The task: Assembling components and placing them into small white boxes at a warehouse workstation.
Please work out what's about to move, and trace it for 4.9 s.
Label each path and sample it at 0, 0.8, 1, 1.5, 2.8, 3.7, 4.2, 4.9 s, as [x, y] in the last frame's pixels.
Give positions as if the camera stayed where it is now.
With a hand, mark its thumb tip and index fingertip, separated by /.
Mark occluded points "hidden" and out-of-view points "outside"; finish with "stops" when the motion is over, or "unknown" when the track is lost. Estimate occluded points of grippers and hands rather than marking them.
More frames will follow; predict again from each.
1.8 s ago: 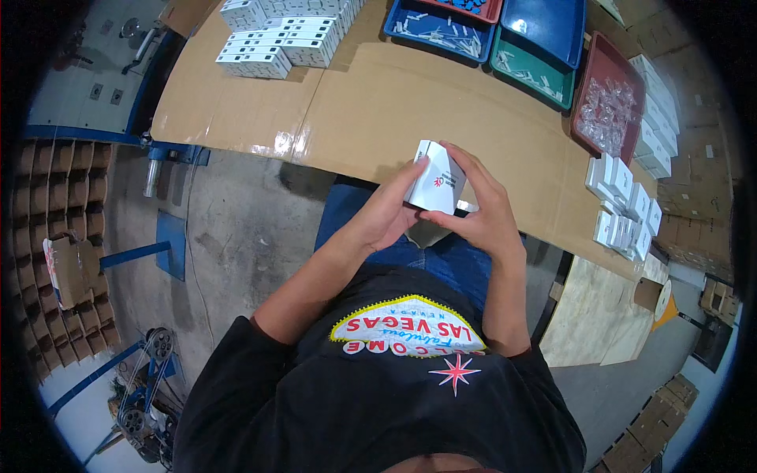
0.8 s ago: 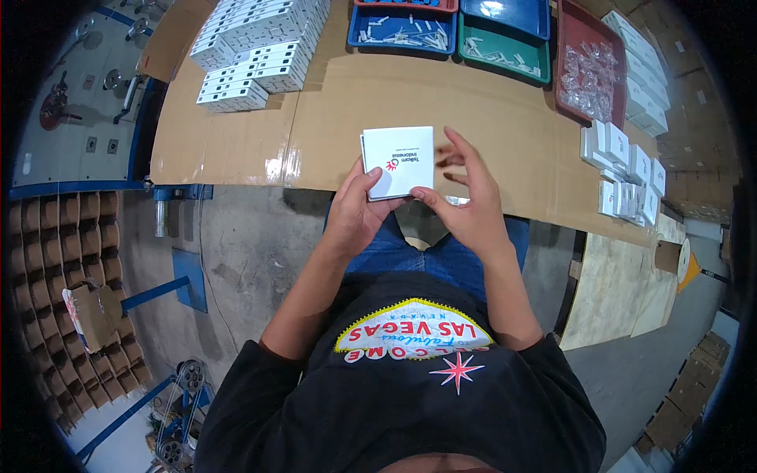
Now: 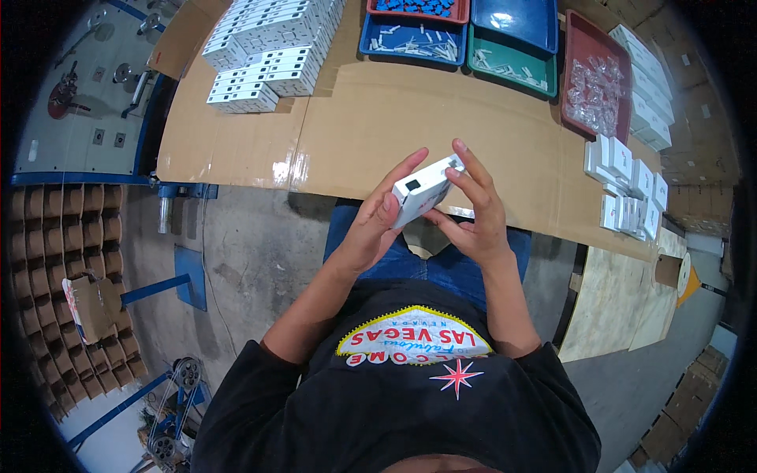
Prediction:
small white plastic box with logo: [426, 192] [413, 180] [412, 181] [413, 182] [412, 182] [379, 171] [393, 187] [419, 192]
left hand: [386, 199]/[423, 156] [383, 164]/[425, 164] [385, 166]/[423, 164] [386, 167]/[422, 165] [386, 166]/[424, 167] [353, 188]/[373, 168] [369, 203]/[380, 174] [396, 213]/[392, 169]
right hand: [426, 214]/[442, 171] [417, 224]/[427, 157] [415, 225]/[422, 160] [414, 228]/[421, 164] [414, 225]/[419, 165] [403, 212]/[419, 191] [414, 205]/[430, 168] [428, 214]/[437, 185]

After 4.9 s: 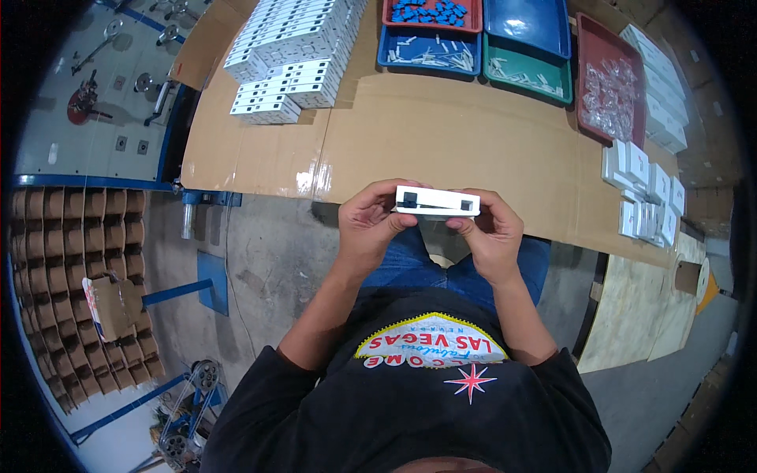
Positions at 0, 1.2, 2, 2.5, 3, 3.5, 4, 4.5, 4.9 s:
small white plastic box with logo: [436, 202] [442, 204] [441, 188] [450, 192] [432, 177] [388, 165] [253, 140] [253, 127] [251, 122]
left hand: [415, 223]/[410, 180] [421, 213]/[418, 189] [430, 188]/[434, 170] [438, 200]/[441, 175] [436, 203]/[433, 184] [364, 214]/[356, 200] [353, 214]/[353, 214] stops
right hand: [446, 223]/[454, 195] [450, 221]/[458, 199] [452, 193]/[452, 180] [472, 184]/[470, 168] [455, 178]/[470, 152] [401, 165]/[401, 133] [265, 139]/[257, 125] [261, 124]/[257, 114] [262, 123]/[258, 111]

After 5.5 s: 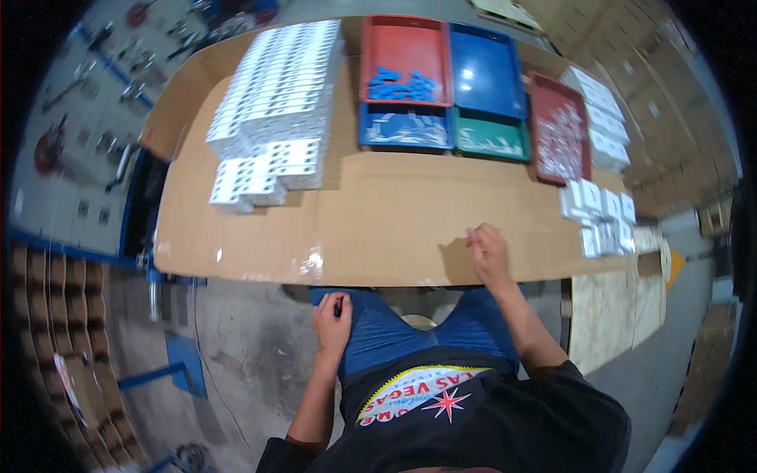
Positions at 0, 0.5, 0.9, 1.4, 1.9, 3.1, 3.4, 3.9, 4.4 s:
small white plastic box with logo: [625, 236] [625, 236] [619, 230] [610, 227] [504, 247] [498, 261] [489, 260] [492, 268] [484, 278]
left hand: [346, 298]/[344, 297] [429, 306]/[428, 302] [412, 294]/[413, 297] [417, 294]/[416, 297] [473, 256]/[464, 226] [488, 301]/[464, 239] [476, 295]/[444, 236] [486, 301]/[457, 238] [476, 307]/[443, 252]
right hand: [462, 238]/[467, 243] [563, 249]/[574, 238] [605, 234]/[623, 234] [596, 236]/[615, 230] [494, 284]/[510, 246] [485, 287]/[477, 241] [477, 287]/[471, 242] [485, 293]/[469, 244] [487, 303]/[460, 259]

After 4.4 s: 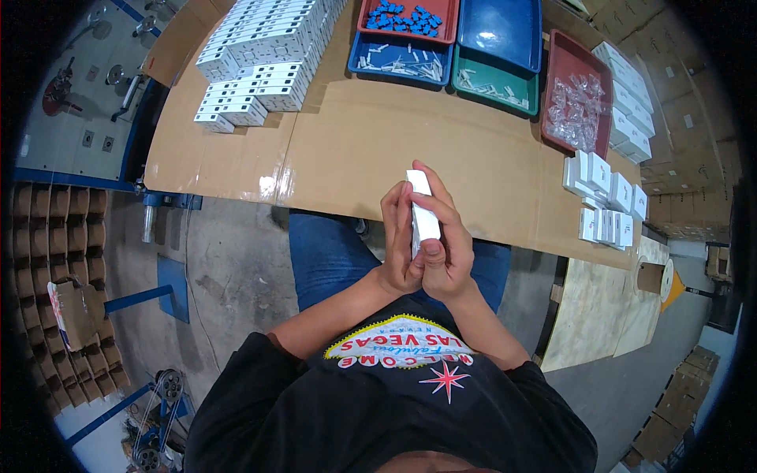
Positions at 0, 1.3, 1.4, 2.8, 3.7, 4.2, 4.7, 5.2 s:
small white plastic box with logo: [423, 210] [445, 195] [444, 195] [420, 219] [422, 205] [412, 205] [419, 220] [397, 207]
left hand: [430, 254]/[406, 184] [437, 249]/[424, 165] [438, 248]/[425, 166] [424, 266]/[411, 192] [406, 203]/[408, 166] [383, 187]/[425, 191] [368, 186]/[435, 205] [371, 186]/[392, 173]
right hand: [431, 247]/[415, 190] [432, 226]/[441, 172] [431, 227]/[439, 172] [431, 254]/[412, 201] [439, 207]/[429, 163] [420, 234]/[426, 187] [426, 249]/[419, 201] [407, 244]/[410, 191]

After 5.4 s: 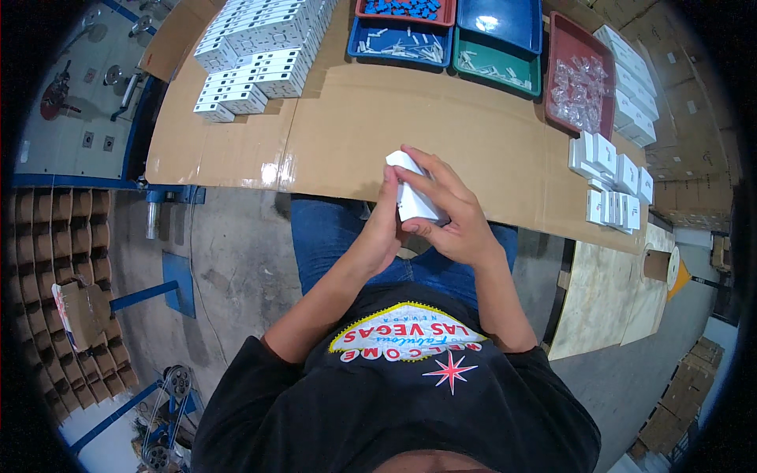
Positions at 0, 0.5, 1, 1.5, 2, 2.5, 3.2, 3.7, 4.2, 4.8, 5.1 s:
small white plastic box with logo: [414, 189] [429, 188] [427, 190] [423, 194] [425, 201] [403, 183] [406, 180] [407, 183] [411, 189] [408, 188] [404, 192]
left hand: [386, 168]/[425, 168] [418, 188]/[443, 180] [412, 190]/[440, 189] [412, 193]/[439, 192] [410, 197]/[438, 189] [383, 176]/[413, 170] [384, 172]/[411, 166] [381, 167]/[408, 167] [374, 164]/[425, 176] [369, 167]/[420, 170] [369, 163]/[425, 167]
right hand: [400, 236]/[399, 173] [419, 227]/[412, 173] [426, 222]/[413, 178] [431, 222]/[413, 181] [446, 233]/[414, 182] [511, 224]/[489, 216] [521, 205]/[501, 209] [449, 188]/[448, 193] [419, 238]/[416, 175] [409, 227]/[407, 176] [413, 230]/[408, 179]

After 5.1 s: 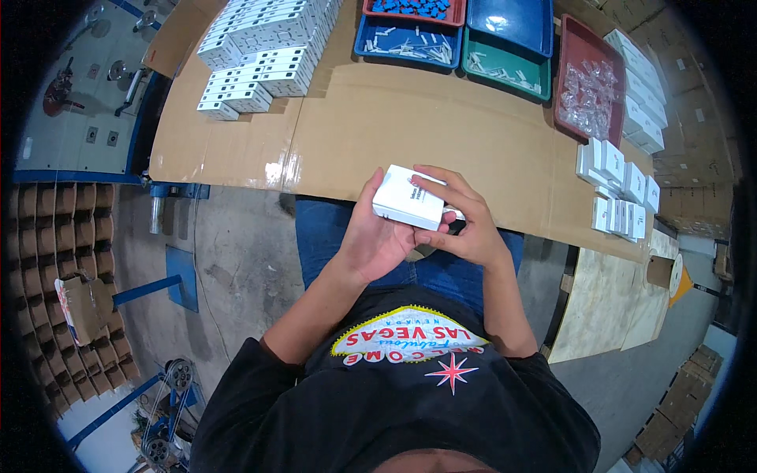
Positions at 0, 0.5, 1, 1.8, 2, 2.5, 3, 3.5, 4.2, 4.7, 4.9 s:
small white plastic box with logo: [409, 197] [414, 195] [424, 198] [427, 200] [428, 202] [429, 202] [414, 194] [413, 197] [428, 204] [421, 204] [411, 198]
left hand: [374, 167]/[431, 172] [393, 178]/[428, 185] [408, 197]/[437, 192] [414, 197]/[431, 179] [418, 201]/[431, 182] [417, 203]/[427, 182] [430, 242]/[397, 159] [419, 243]/[393, 174] [437, 256]/[388, 160] [419, 242]/[404, 157] [405, 242]/[399, 161]
right hand: [417, 237]/[413, 185] [416, 239]/[422, 176] [425, 221]/[409, 180] [431, 237]/[413, 191] [436, 237]/[415, 193] [444, 243]/[418, 183] [417, 228]/[421, 157] [419, 223]/[417, 165] [424, 219]/[426, 164] [414, 258]/[419, 172] [415, 245]/[418, 175]

